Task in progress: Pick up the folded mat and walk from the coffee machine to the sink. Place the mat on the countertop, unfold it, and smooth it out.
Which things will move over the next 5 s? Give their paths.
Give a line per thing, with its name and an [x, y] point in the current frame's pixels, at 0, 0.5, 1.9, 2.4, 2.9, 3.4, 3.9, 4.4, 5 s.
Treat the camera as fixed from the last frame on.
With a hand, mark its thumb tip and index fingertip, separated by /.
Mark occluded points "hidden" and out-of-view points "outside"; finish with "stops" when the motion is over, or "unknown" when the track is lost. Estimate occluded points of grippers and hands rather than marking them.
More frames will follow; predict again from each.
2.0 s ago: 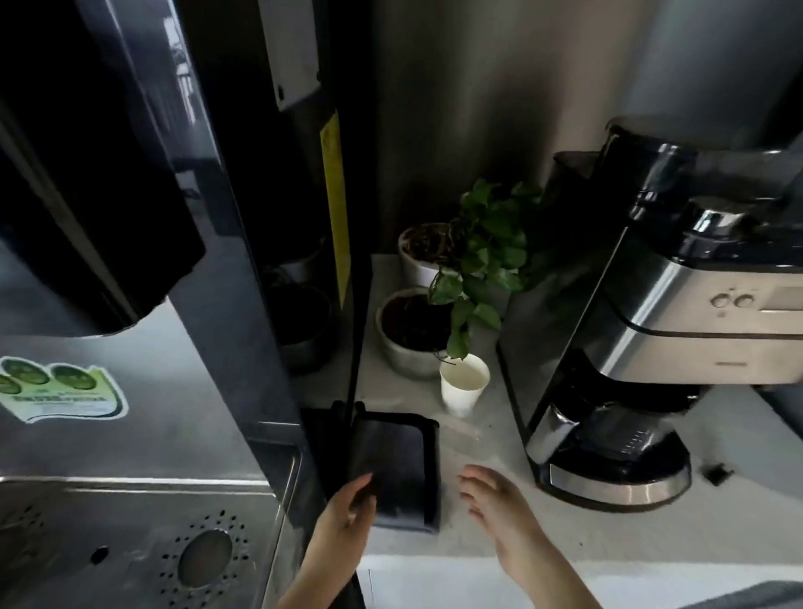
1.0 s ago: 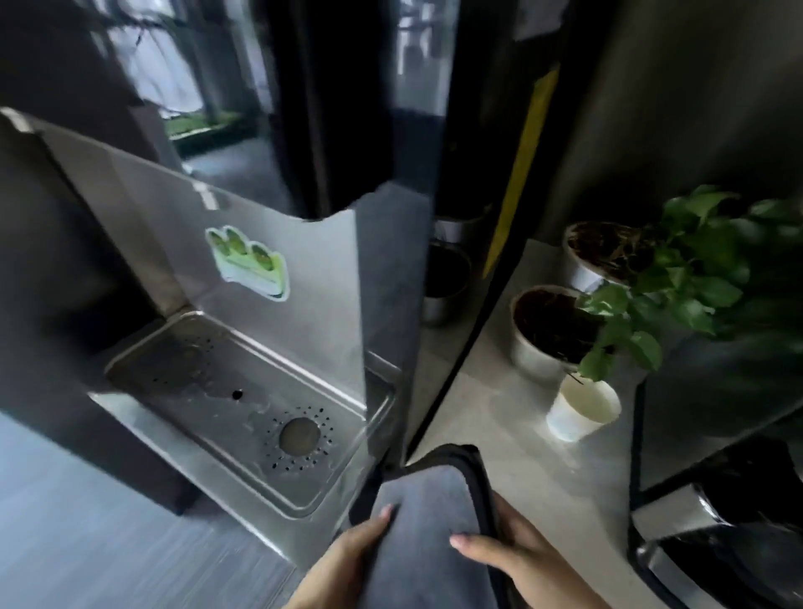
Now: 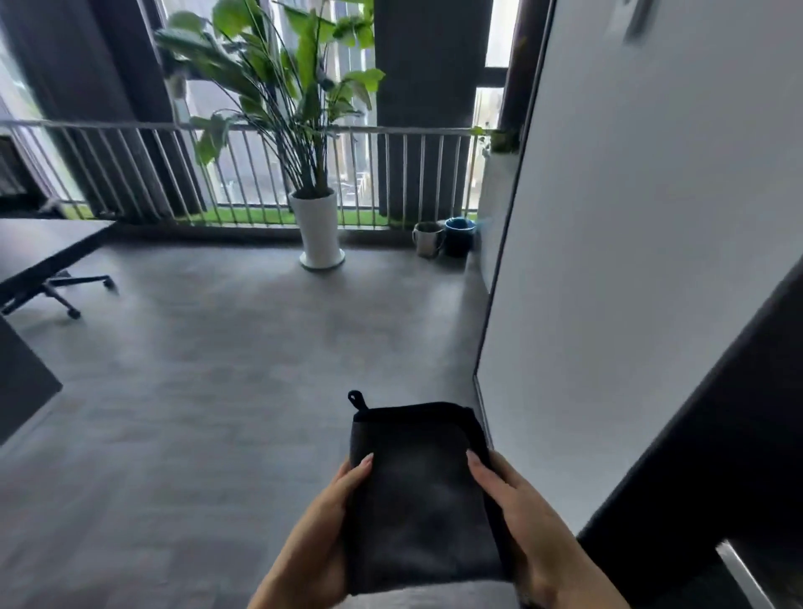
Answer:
grey and green cloth mat: [424, 497] [370, 276] [415, 142] [439, 133] [478, 133] [511, 148] [523, 161] [520, 145] [519, 157]
left hand: [384, 471]/[402, 452] [347, 255]/[362, 267] [408, 133]/[415, 139] [434, 124]/[440, 129] [478, 124]/[482, 125] [510, 143]/[516, 140] [522, 154]/[529, 156] [523, 143]/[522, 149] [518, 151]/[518, 151]
right hand: [463, 460]/[445, 444] [391, 255]/[385, 255] [428, 135]/[424, 134] [449, 129]/[448, 128] [488, 130]/[488, 129] [518, 147]/[523, 151] [528, 162]/[534, 166] [517, 143]/[517, 141] [520, 160]/[527, 162]

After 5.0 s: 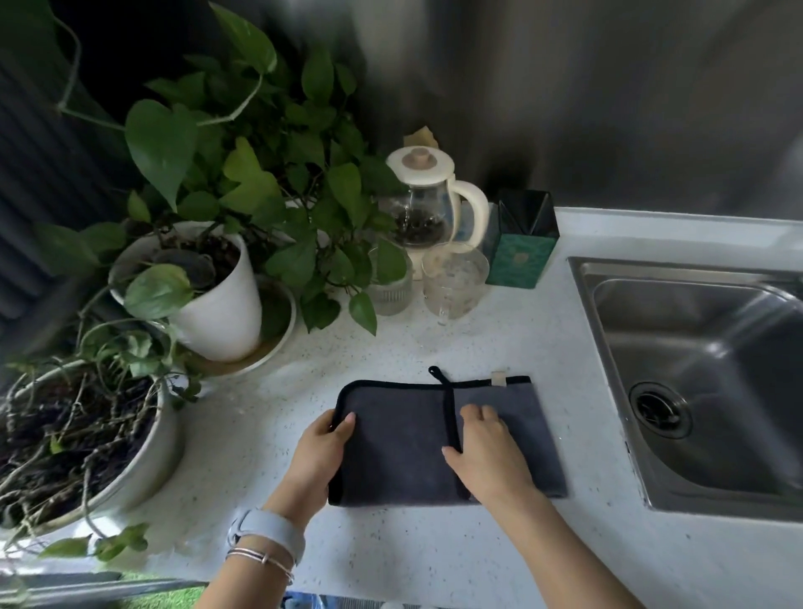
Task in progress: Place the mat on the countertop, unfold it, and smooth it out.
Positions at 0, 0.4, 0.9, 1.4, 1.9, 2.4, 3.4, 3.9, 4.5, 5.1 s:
grey and green cloth mat: [445, 442] [408, 440] [418, 442] [419, 414] [427, 408] [425, 408] [429, 446] [434, 426] [433, 416] [432, 424]
left hand: [354, 411]/[365, 414] [312, 402]/[316, 395] [285, 400]/[281, 385] [294, 349]/[292, 343] [314, 337]/[312, 342] [282, 401]/[289, 415] [296, 365]/[295, 372] [316, 365]/[306, 343] [376, 467]/[336, 486] [369, 489]/[328, 426]
right hand: [446, 438]/[464, 409] [490, 409]/[491, 408] [564, 443]/[564, 433] [557, 373]/[558, 372] [554, 355]/[558, 356] [571, 419]/[569, 416] [564, 379]/[565, 398] [541, 368]/[563, 351] [475, 490]/[512, 506] [531, 516]/[552, 451]

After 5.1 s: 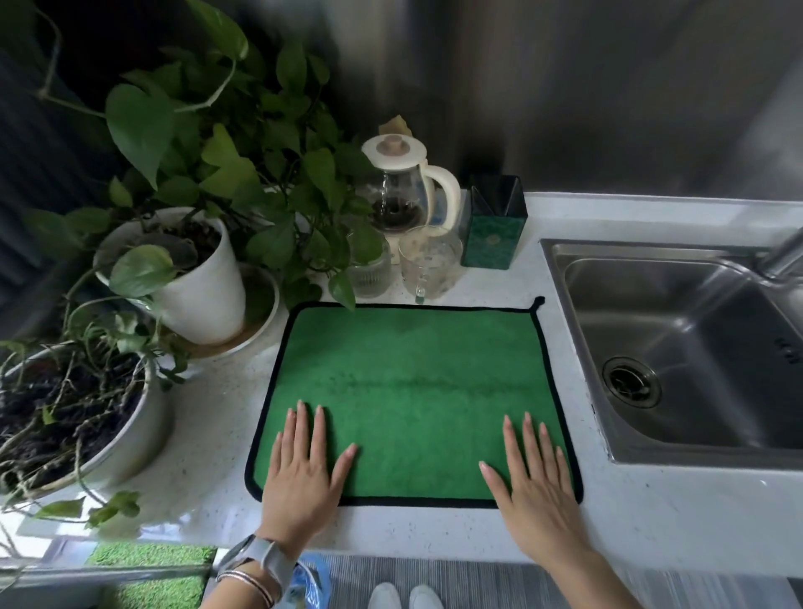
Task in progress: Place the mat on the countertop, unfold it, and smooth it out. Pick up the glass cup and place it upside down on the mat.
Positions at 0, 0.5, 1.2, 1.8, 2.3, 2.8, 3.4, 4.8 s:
clear glass cup with handle: [429, 261] [429, 261] [429, 261] [429, 261] [429, 261] [430, 263] [422, 284] [417, 367]
left hand: [349, 450]/[312, 398] [361, 384]/[305, 350] [346, 327]/[302, 305] [330, 437]/[283, 393] [372, 381]/[318, 339] [437, 299]/[407, 264] [418, 287]/[416, 287] [387, 412]/[400, 428]
right hand: [499, 466]/[520, 411] [488, 388]/[524, 356] [484, 326]/[509, 301] [495, 446]/[522, 430] [475, 376]/[517, 334] [432, 285]/[445, 248] [421, 312]/[448, 251] [387, 385]/[418, 319]

